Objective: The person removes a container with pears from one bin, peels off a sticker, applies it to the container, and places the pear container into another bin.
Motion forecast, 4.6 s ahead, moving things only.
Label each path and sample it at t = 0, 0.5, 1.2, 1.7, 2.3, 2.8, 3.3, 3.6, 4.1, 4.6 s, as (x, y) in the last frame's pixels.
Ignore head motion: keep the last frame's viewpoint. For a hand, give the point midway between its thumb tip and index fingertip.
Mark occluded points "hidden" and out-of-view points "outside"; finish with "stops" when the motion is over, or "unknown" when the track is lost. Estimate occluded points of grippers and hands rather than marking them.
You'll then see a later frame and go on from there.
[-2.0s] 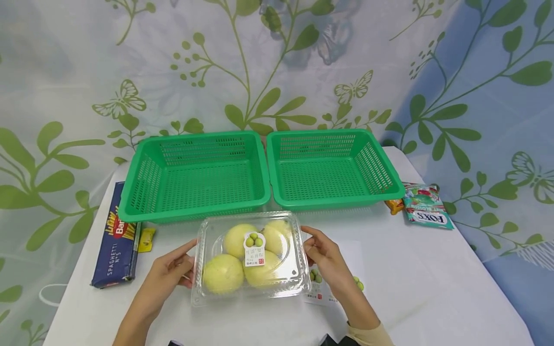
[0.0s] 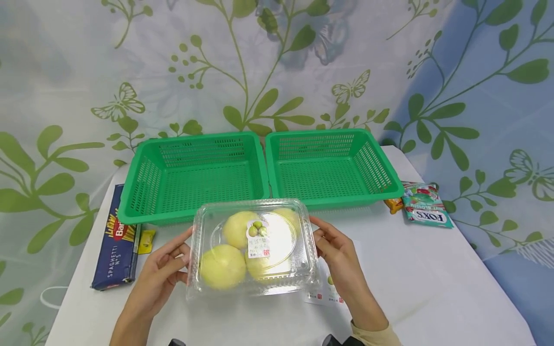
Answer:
clear plastic container of pears: (253, 249) (258, 242) (261, 227) (264, 222) (268, 214) (272, 210) (278, 204) (281, 201) (285, 197) (291, 189)
left hand: (194, 243) (197, 238) (198, 223) (203, 218) (208, 210) (214, 205) (221, 197) (226, 195) (230, 190) (237, 186)
right hand: (316, 226) (320, 221) (322, 205) (324, 200) (327, 194) (332, 191) (338, 186) (341, 183) (342, 179) (347, 173)

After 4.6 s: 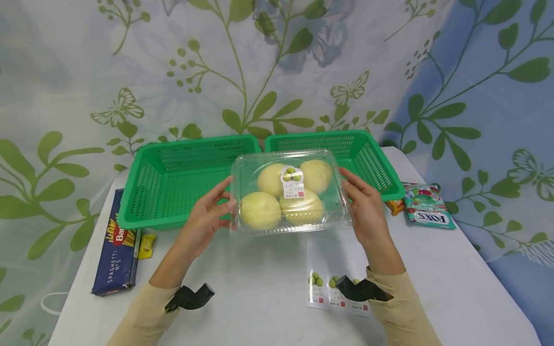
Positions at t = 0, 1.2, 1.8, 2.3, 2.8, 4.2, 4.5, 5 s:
clear plastic container of pears: (290, 192) (299, 186) (303, 180) (306, 177) (312, 174) (319, 169) stops
left hand: (236, 189) (249, 181) (253, 176) (256, 173) (263, 168) (271, 162) stops
right hand: (347, 175) (355, 164) (361, 159) (363, 155) (365, 155) (372, 147) stops

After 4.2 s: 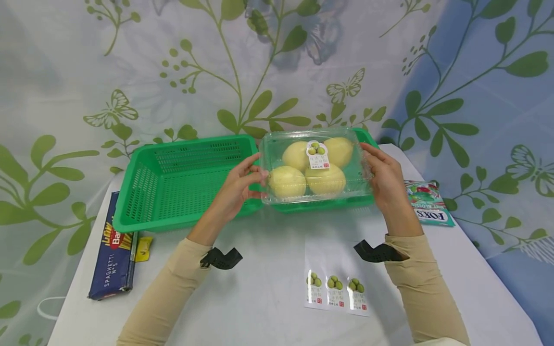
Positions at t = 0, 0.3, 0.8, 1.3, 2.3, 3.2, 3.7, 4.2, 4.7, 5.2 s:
clear plastic container of pears: (315, 168) (315, 165) (316, 164) (318, 163) (323, 164) (324, 165) (323, 168) (327, 169) stops
left hand: (267, 162) (268, 160) (269, 158) (272, 157) (279, 158) (286, 161) (289, 169) (294, 170) (297, 169) (299, 170)

